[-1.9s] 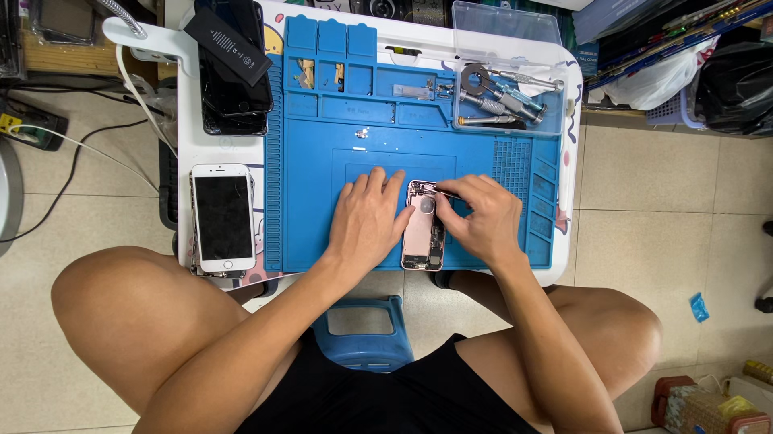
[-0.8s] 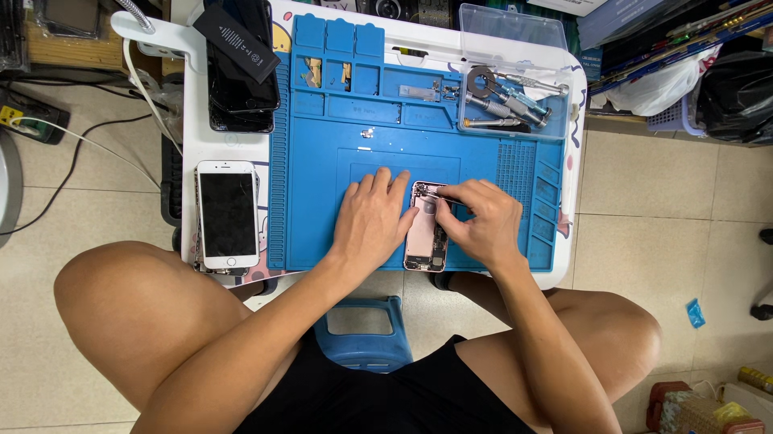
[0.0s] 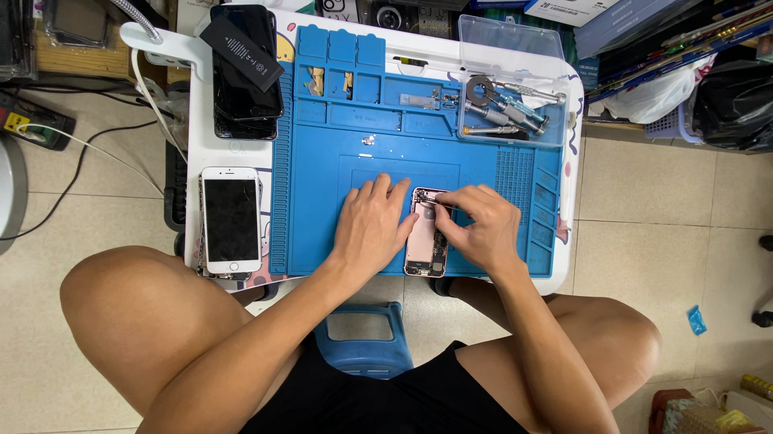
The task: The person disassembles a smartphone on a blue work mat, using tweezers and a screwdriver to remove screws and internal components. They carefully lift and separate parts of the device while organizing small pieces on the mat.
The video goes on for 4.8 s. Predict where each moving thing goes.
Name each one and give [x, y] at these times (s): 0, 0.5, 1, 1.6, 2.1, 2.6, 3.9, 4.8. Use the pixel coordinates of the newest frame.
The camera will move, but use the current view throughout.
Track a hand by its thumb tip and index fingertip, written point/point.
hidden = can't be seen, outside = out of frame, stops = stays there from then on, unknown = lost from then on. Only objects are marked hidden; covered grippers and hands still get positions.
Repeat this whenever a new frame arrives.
curved metal tweezers: [447, 205] [452, 207] [447, 209] [453, 206] [457, 200] [476, 192] [452, 174] [433, 193]
left hand: [414, 218]/[405, 185] [413, 218]/[404, 184] [413, 218]/[404, 186] [415, 213]/[409, 188] [416, 194]/[421, 185] [415, 185]/[422, 180] [410, 185]/[419, 179] [406, 193]/[408, 190]
right hand: [436, 201]/[437, 202] [441, 202]/[442, 205] [437, 203]/[439, 207] [442, 200]/[440, 205] [442, 192]/[439, 196] [450, 187]/[447, 191] [426, 182]/[422, 187] [413, 193]/[410, 187]

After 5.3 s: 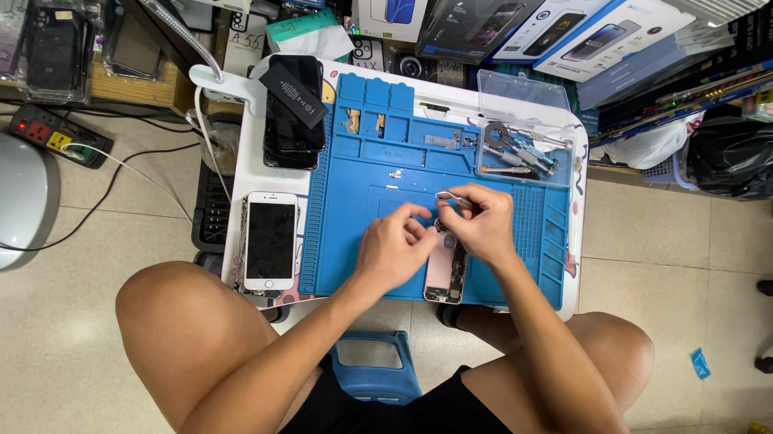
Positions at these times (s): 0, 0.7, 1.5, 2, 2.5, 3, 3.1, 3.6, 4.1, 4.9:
curved metal tweezers: [460, 201] [426, 172] [482, 187] [474, 197] [480, 201] [456, 195] [453, 196] [451, 194] stops
tiny metal phone component: [437, 195] [403, 168] [413, 175] stops
left hand: [435, 233]/[429, 221] [434, 263]/[425, 238] [438, 255]/[427, 224] [440, 254]/[429, 215] [441, 254]/[431, 216] [438, 256]/[428, 218] [438, 254]/[427, 218] [436, 258]/[427, 222] [437, 258]/[425, 229] [436, 258]/[425, 237]
right hand: [442, 204]/[440, 198] [423, 179]/[421, 173] [475, 203]/[469, 188] [457, 191]/[455, 186] [460, 191]/[458, 193] [440, 189]/[437, 190] [438, 188]/[435, 190] [437, 185]/[434, 188] [438, 184]/[435, 188] [433, 182]/[429, 184]

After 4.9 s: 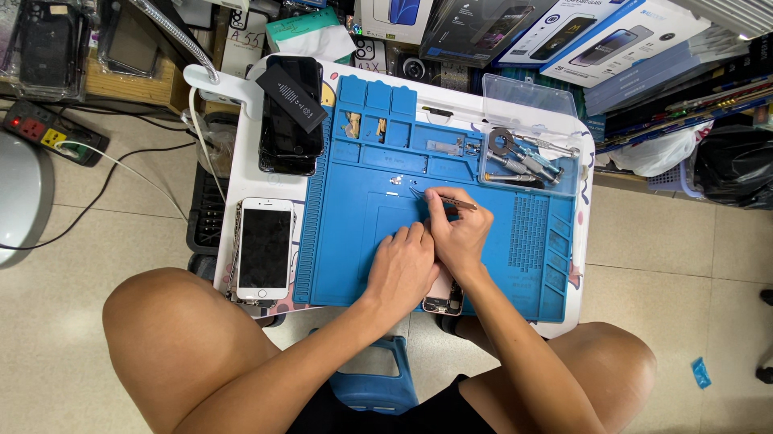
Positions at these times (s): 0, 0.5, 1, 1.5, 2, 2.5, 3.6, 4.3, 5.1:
curved metal tweezers: [447, 200] [448, 200] [445, 200] [444, 200] [470, 207] [466, 211] [464, 210] [453, 198] [452, 197]
left hand: [436, 268]/[424, 245] [435, 266]/[422, 248] [435, 266]/[422, 246] [434, 266]/[422, 246] [438, 266]/[427, 225] stops
right hand: [433, 190]/[430, 192] [433, 188]/[430, 190] [428, 188]/[427, 190] [428, 188]/[426, 190] [450, 193]/[447, 202] [449, 196]/[445, 206] [449, 195]/[444, 204] [438, 186]/[435, 190] [438, 185]/[435, 188]

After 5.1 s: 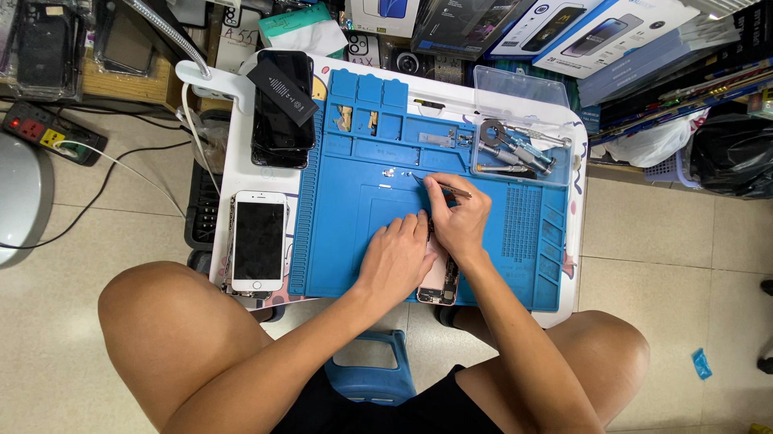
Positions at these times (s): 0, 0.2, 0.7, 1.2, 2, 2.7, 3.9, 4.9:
opened pink smartphone chassis: [438, 265] [438, 265] [438, 265] [438, 265] [438, 265] [441, 263] [422, 243] [422, 241]
curved metal tweezers: [443, 187] [442, 186] [472, 196] [543, 258] [520, 236] stops
left hand: [433, 257]/[421, 216] [433, 257]/[421, 217] [434, 257]/[422, 216] [434, 260]/[436, 226] [435, 270]/[438, 234] [434, 265]/[437, 234] [428, 268]/[425, 233] [432, 271]/[425, 234]
right hand: [430, 176]/[427, 178] [429, 176]/[426, 179] [452, 183]/[450, 183] [515, 241]/[509, 226] [491, 252]/[488, 229] [478, 255]/[489, 222] [445, 242]/[451, 254] [542, 164]/[544, 156]

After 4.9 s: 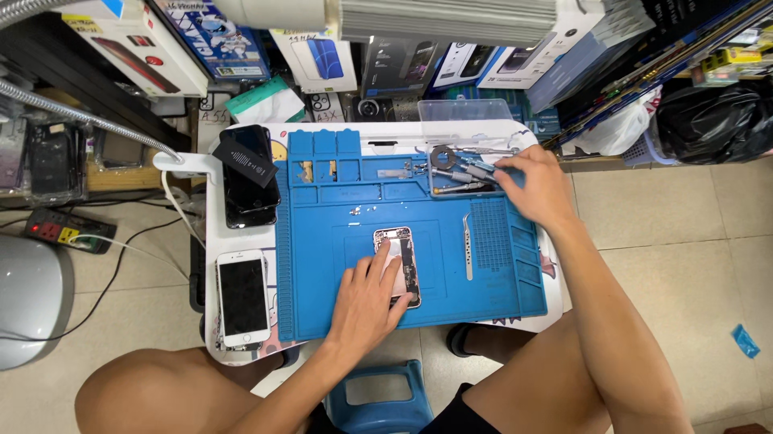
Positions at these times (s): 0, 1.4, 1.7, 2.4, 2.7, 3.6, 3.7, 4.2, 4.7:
curved metal tweezers: [467, 246] [467, 246] [467, 246] [467, 246] [467, 246] [458, 260] [452, 294] [418, 275] [412, 275]
blue precision screwdriver: [490, 169] [506, 218] [472, 232] [494, 158] [491, 165] [485, 166] stops
right hand: [498, 174]/[499, 167] [502, 211]/[506, 208] [460, 229]/[463, 226] [500, 165]/[497, 156] [496, 172]/[492, 162] [464, 259]/[462, 253] [450, 268]/[443, 272] [428, 266]/[423, 278] [422, 268]/[419, 279]

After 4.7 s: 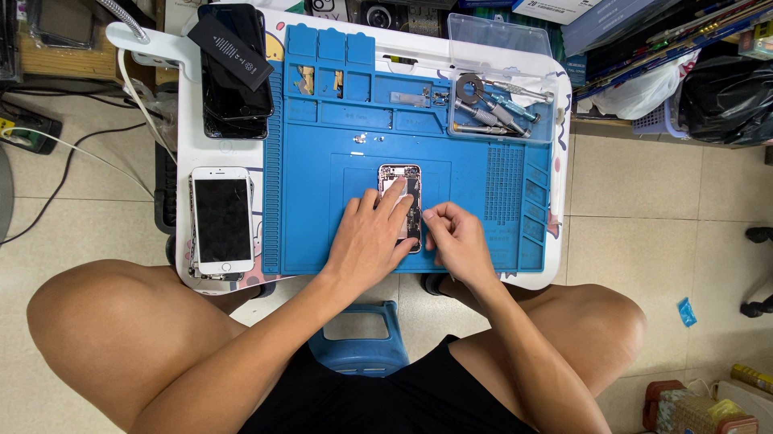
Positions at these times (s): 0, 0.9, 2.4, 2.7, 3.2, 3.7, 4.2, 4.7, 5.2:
curved metal tweezers: [425, 219] hidden [415, 210] [406, 208] stops
left hand: [412, 243]/[409, 200] [383, 207]/[386, 186] [381, 246]/[390, 198] stops
right hand: [427, 213]/[422, 225] [378, 242]/[424, 199] [422, 213]/[415, 214] [411, 210]/[403, 215] stops

